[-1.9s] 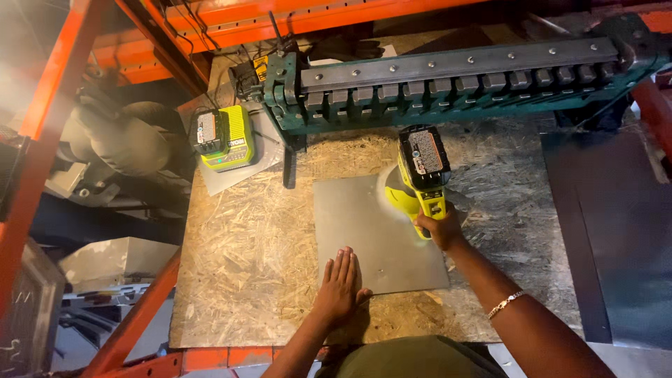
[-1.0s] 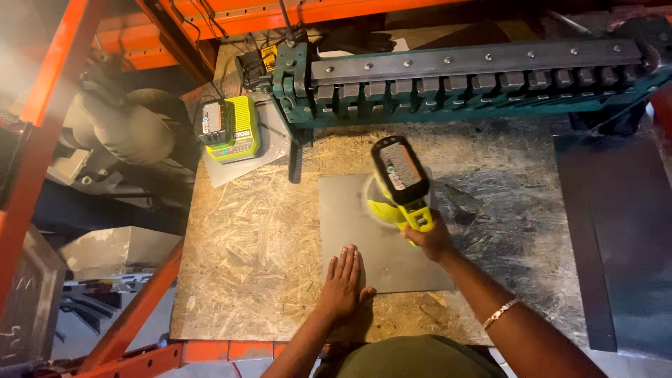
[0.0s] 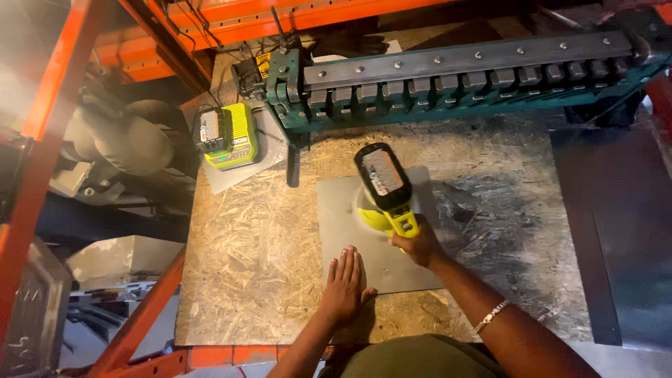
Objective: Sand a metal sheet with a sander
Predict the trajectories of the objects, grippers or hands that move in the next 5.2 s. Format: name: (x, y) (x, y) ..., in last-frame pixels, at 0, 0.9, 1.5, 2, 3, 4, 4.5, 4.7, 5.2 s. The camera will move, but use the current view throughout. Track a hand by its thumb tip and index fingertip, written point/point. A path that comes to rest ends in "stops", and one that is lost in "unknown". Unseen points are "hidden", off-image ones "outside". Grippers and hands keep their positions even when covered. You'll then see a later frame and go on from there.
yellow-green cordless sander with black battery: (385, 198) (428, 196) (383, 205) (419, 202) (363, 207) (424, 207) (382, 212) (398, 211) (450, 206)
left hand: (375, 288)/(357, 255) (377, 288)/(360, 256) (380, 287)/(357, 254) (368, 280)/(338, 251) (373, 278)/(342, 251) stops
right hand: (390, 239)/(395, 235) (424, 235)/(428, 234) (389, 247)/(391, 241) (422, 243)/(424, 242) (376, 247)/(380, 242) (420, 246)/(425, 241) (390, 256)/(394, 250) (403, 254)/(406, 244) (445, 245)/(451, 247)

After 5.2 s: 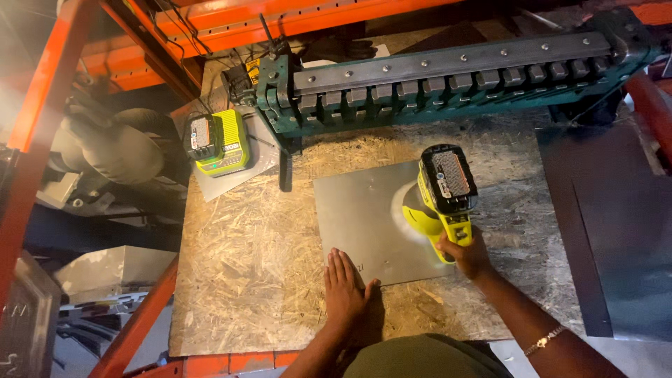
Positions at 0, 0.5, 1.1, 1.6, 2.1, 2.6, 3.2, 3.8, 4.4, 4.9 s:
yellow-green cordless sander with black battery: (441, 206) (401, 212) (393, 216) (441, 214) (401, 214) (379, 215) (432, 204) (379, 215) (397, 193) (437, 187)
right hand: (438, 244)/(443, 246) (404, 255)/(409, 253) (397, 259)/(403, 252) (438, 257)/(442, 257) (403, 257)/(410, 255) (386, 257)/(392, 253) (429, 244)/(434, 243) (388, 259)/(394, 255) (400, 232)/(399, 226) (434, 224)/(439, 223)

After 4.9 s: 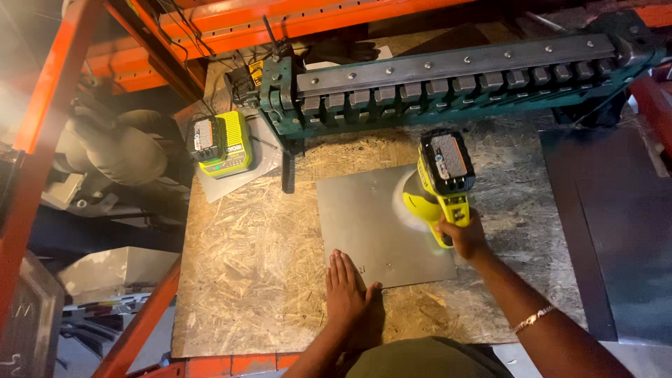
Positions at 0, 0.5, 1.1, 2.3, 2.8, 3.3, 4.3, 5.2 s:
yellow-green cordless sander with black battery: (440, 189) (393, 197) (402, 201) (392, 214) (409, 208) (416, 186) (425, 210) (420, 239)
right hand: (437, 226)/(442, 225) (398, 238)/(403, 235) (405, 241)/(407, 239) (398, 257)/(402, 251) (413, 248)/(416, 246) (416, 224)/(419, 221) (427, 254)/(432, 247) (427, 285)/(431, 282)

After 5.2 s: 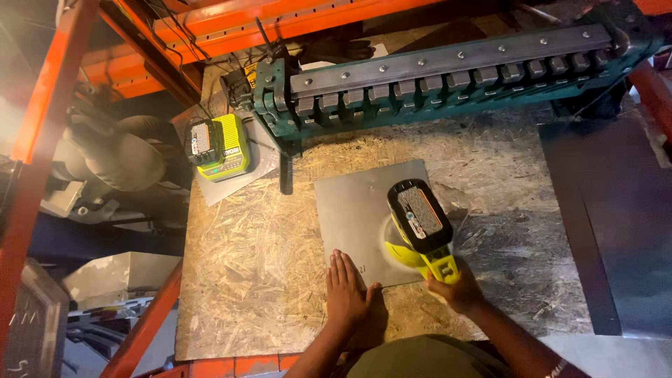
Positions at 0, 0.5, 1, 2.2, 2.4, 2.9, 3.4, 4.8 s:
yellow-green cordless sander with black battery: (419, 236) (402, 197) (361, 188) (437, 203) (419, 211) (385, 185) (416, 167) (442, 240)
right hand: (428, 282)/(431, 279) (405, 238)/(407, 236) (369, 229)/(368, 222) (438, 243)/(441, 240) (423, 251)/(426, 248) (388, 225)/(392, 222) (410, 202)/(414, 202) (443, 287)/(449, 284)

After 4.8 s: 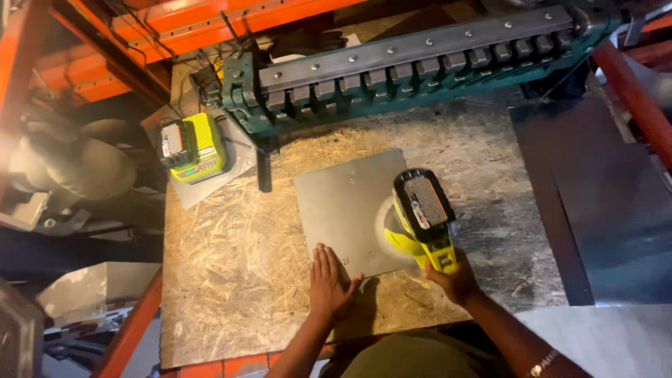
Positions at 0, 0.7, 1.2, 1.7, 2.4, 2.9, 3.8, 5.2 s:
yellow-green cordless sander with black battery: (420, 227) (386, 185) (382, 189) (403, 180) (384, 204) (400, 196) (376, 186) (358, 163)
left hand: (361, 274)/(327, 248) (369, 271)/(335, 247) (363, 268)/(337, 249) (339, 272)/(332, 246) (336, 274)/(326, 247) (345, 275)/(330, 248) stops
right hand: (423, 273)/(429, 270) (397, 224)/(401, 220) (393, 229)/(397, 219) (405, 219)/(411, 210) (388, 238)/(395, 234) (402, 234)/(408, 226) (386, 226)/(390, 222) (367, 199)/(367, 195)

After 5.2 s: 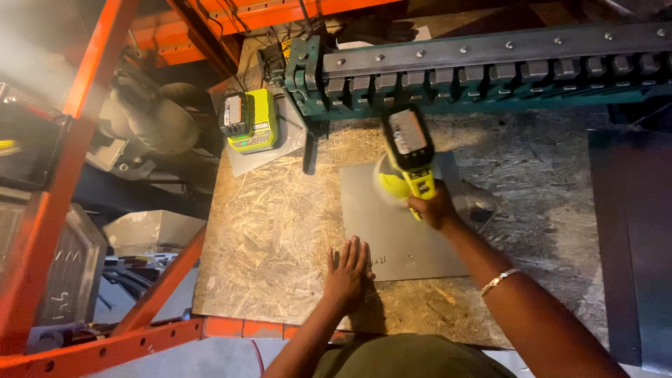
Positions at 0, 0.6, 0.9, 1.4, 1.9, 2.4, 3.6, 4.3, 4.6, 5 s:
yellow-green cordless sander with black battery: (406, 163) (342, 184) (375, 175) (443, 167) (431, 169) (356, 180) (480, 226) (456, 223) (442, 193) (438, 170)
right hand: (408, 201)/(408, 197) (357, 219)/(356, 214) (383, 216)/(382, 205) (439, 205)/(443, 202) (429, 208)/(434, 209) (368, 220)/(365, 211) (481, 276)/(485, 271) (453, 266)/(463, 262) (441, 229)/(449, 226) (435, 209)/(440, 206)

